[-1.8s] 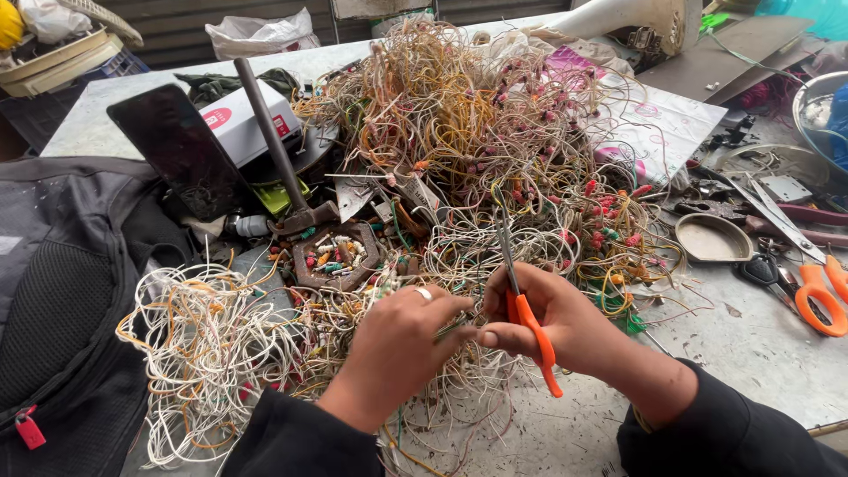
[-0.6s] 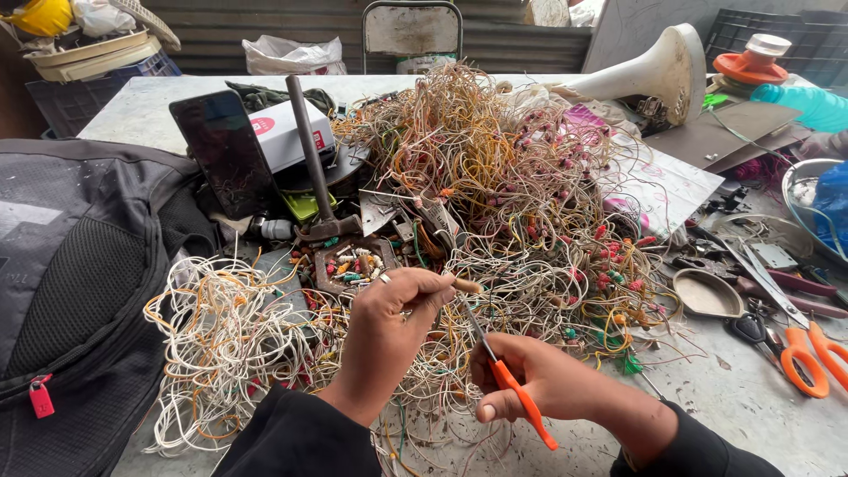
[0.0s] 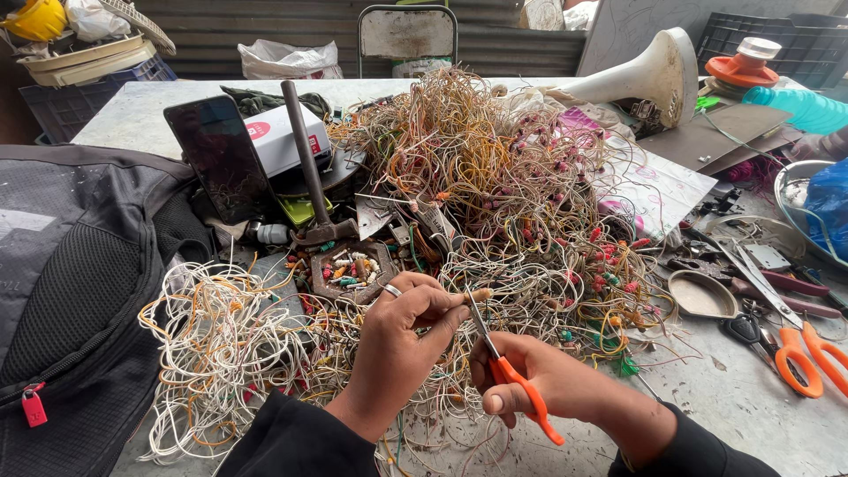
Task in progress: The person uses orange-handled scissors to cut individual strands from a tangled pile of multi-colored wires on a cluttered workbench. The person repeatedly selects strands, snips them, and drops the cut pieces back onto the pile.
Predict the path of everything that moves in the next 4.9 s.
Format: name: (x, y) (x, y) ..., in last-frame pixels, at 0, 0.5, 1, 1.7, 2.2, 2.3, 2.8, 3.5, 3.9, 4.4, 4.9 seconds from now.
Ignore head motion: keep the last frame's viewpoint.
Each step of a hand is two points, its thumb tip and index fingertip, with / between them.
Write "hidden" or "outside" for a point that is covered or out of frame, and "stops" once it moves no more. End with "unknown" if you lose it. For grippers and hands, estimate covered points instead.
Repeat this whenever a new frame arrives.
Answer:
orange-handled scissors: (501, 363) (500, 367) (501, 365) (504, 346) (537, 304) (547, 300) (561, 299) (496, 343) (455, 302) (479, 317) (540, 273)
wire strand with tan bulb: (469, 297) (470, 305) (477, 311) (470, 318) hidden hidden hidden hidden hidden hidden hidden
left hand: (464, 315)/(456, 309) (466, 320)/(458, 314) (471, 327)/(470, 317) (474, 324)/(472, 310) (390, 262)/(415, 252) (398, 265)/(409, 241) (486, 364)/(482, 312) (494, 348)/(492, 331) (447, 305)/(452, 301) (485, 325)/(490, 295) (476, 418)/(485, 397)
right hand: (490, 403)/(482, 382) (485, 410)/(479, 384) (491, 402)/(480, 386) (480, 381)/(482, 358) (508, 326)/(506, 311) (514, 318)/(514, 300) (516, 324)/(524, 273) (494, 371)/(479, 288) (484, 359)/(495, 284) (489, 363)/(491, 286) (538, 298)/(531, 248)

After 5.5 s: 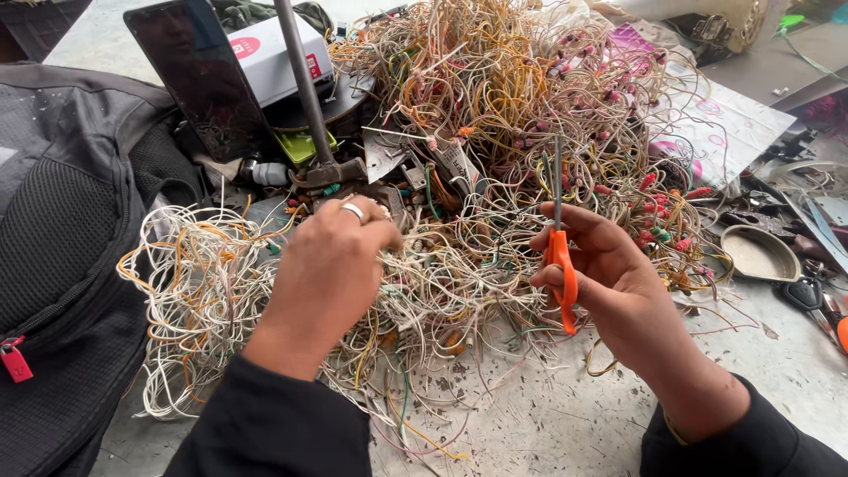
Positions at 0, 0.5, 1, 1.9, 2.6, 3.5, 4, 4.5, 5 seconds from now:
orange-handled scissors: (558, 236) (572, 227) (580, 222) (549, 247) (534, 259) (525, 270) (513, 283) (501, 287) (499, 288)
tangled bunch of mostly white wires: (417, 281) (415, 294) (422, 266) (448, 284) (423, 320) stops
short thin wire strand: hidden hidden hidden hidden hidden hidden (466, 252) (457, 251) (451, 241)
left hand: (372, 245)/(394, 247) (485, 323)/(508, 309) (380, 240)/(406, 221) (468, 298)/(454, 275) (458, 302)/(474, 294) (443, 299)/(449, 295) (460, 269)/(458, 257) (452, 261)/(454, 247) (450, 256)/(445, 228)
right hand: (555, 274)/(551, 211) (563, 265)/(566, 202) (570, 256)/(574, 194) (542, 291)/(543, 217) (528, 304)/(528, 232) (521, 312)/(517, 243) (504, 328)/(504, 260) (499, 331)/(490, 265) (489, 341)/(489, 270)

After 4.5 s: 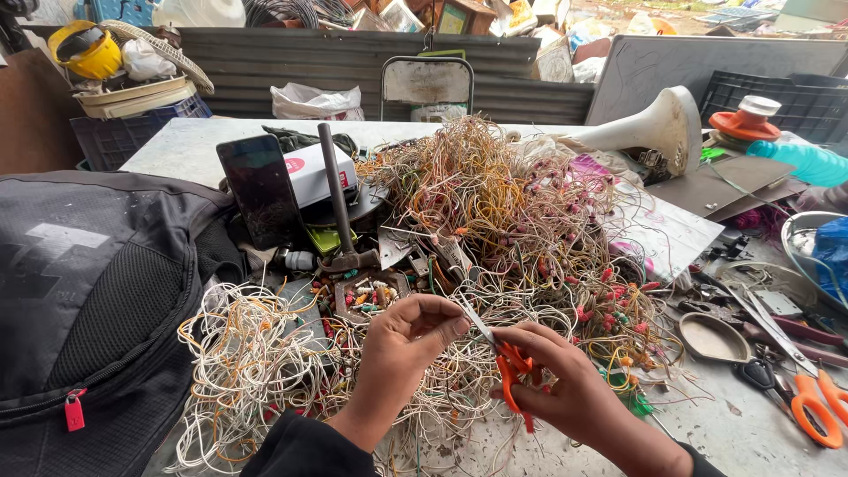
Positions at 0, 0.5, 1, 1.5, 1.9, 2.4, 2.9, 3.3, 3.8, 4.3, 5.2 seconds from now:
orange-handled scissors: (501, 352) (499, 353) (500, 354) (505, 353) (518, 340) (526, 336) (526, 333) (507, 352) (498, 359) (502, 362) (528, 335)
left hand: (460, 328)/(461, 316) (458, 323)/(454, 300) (462, 331)/(464, 327) (459, 332)/(460, 327) (446, 323)/(448, 314) (476, 424)/(478, 419) (459, 392)/(466, 395) (445, 323)/(439, 316) (450, 325)/(450, 324) (456, 331)/(456, 328) (445, 331)/(468, 309)
right hand: (500, 393)/(491, 333) (492, 401)/(491, 337) (492, 402)/(492, 335) (501, 404)/(500, 338) (514, 381)/(514, 327) (519, 375)/(520, 322) (521, 370)/(520, 317) (510, 388)/(502, 338) (499, 403)/(491, 343) (496, 411)/(495, 341) (518, 372)/(521, 319)

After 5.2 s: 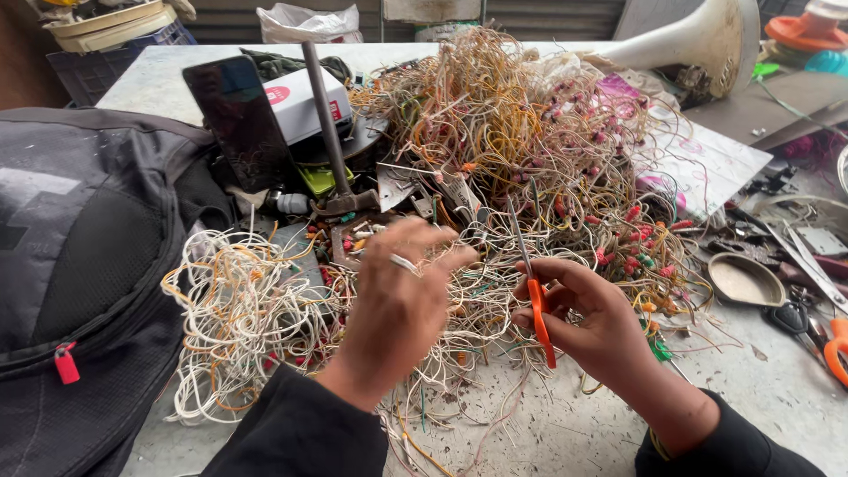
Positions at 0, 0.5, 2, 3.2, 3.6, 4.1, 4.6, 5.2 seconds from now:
orange-handled scissors: (533, 281) (541, 272) (494, 330) (499, 330) (499, 331) (502, 318) stops
tangled bunch of mostly white wires: (448, 311) (458, 313) (431, 329) stops
looped white wire strand: hidden (405, 265) (399, 263) (405, 262) (404, 262) (411, 260) (420, 266) (336, 234)
left hand: (441, 280)/(465, 256) (443, 275)/(458, 276) (425, 271)/(405, 280) (432, 269)/(436, 254) (430, 269)/(432, 255) (436, 267)/(443, 262) (448, 278)/(453, 267) (352, 225)/(364, 231)
right hand: (521, 320)/(525, 265) (529, 308)/(531, 255) (497, 373)/(482, 316) (495, 376)/(487, 317) (496, 377)/(483, 321) (497, 361)/(488, 305) stops

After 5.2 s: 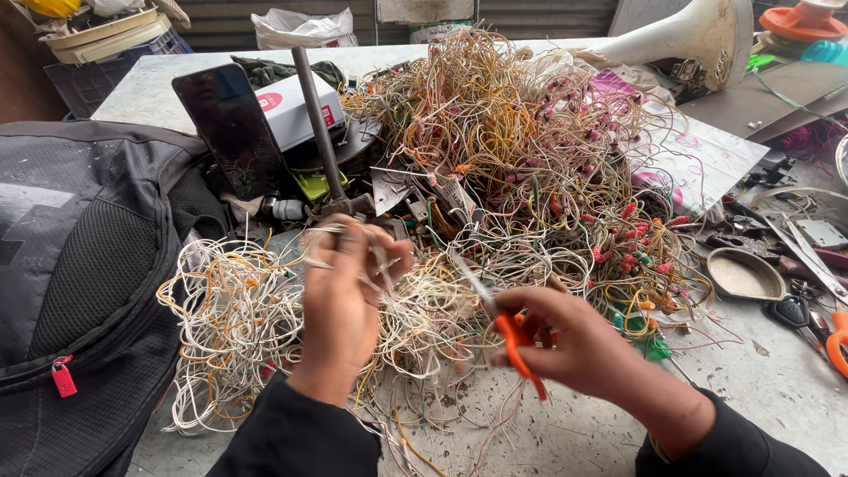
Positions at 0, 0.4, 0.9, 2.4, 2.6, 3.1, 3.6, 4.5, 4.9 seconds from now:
orange-handled scissors: (501, 318) (498, 320) (502, 315) (505, 317) (506, 319) (509, 312) (511, 310) (535, 273) (509, 295)
tangled bunch of mostly white wires: (413, 318) (413, 318) (413, 318) (357, 293) (325, 288) (334, 304) (339, 290) stops
looped white wire strand: (334, 236) (260, 222) hidden hidden hidden hidden hidden hidden hidden
left hand: (350, 226)/(362, 232) (289, 214)/(289, 207) (406, 268)/(331, 188) (343, 272)/(325, 232) (300, 243)/(282, 234) (304, 257)/(291, 232) (441, 319)/(456, 299) (456, 311)/(445, 307) (462, 313)/(455, 303)
right hand: (499, 363)/(492, 309) (492, 363)/(491, 308) (496, 352)/(495, 298) (508, 347)/(498, 300) (507, 347)/(500, 304) (509, 339)/(503, 295) (515, 337)/(505, 291) (532, 302)/(531, 251) (500, 332)/(504, 273)

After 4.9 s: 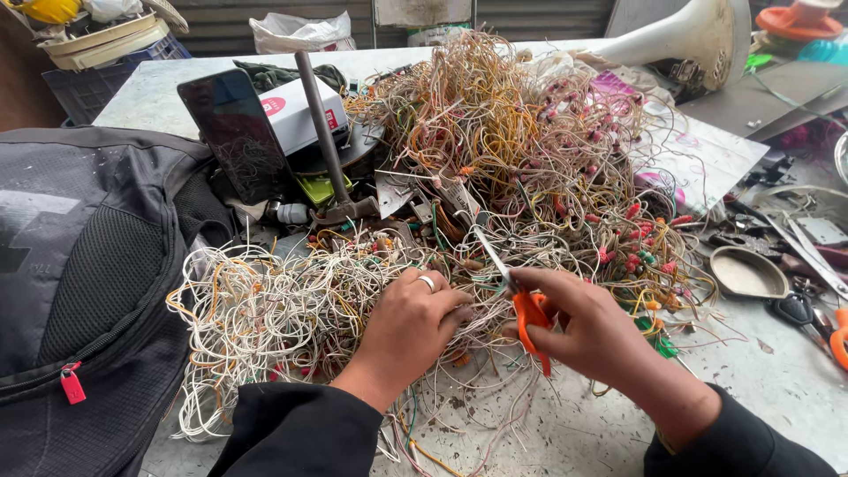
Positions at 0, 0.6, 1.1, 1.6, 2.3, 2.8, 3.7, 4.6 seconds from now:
orange-handled scissors: (518, 294) (508, 314) (506, 320) (505, 315) (499, 317) (498, 334) (502, 334) (516, 339)
thin pale wire strand: hidden (452, 283) (451, 289) (434, 279) (448, 286) (445, 287) (437, 299) (420, 266)
left hand: (471, 313)/(464, 302) (443, 289)/(441, 284) (446, 294)/(441, 293) (423, 269)/(431, 290) (436, 281)/(449, 294) (446, 300)/(463, 263) (458, 304)/(457, 298) (412, 267)/(415, 262)
right hand: (510, 332)/(513, 272) (506, 357)/(495, 292) (502, 361)/(489, 294) (502, 357)/(492, 291) (508, 350)/(494, 288) (494, 376)/(483, 316) (496, 383)/(490, 310) (505, 371)/(493, 316)

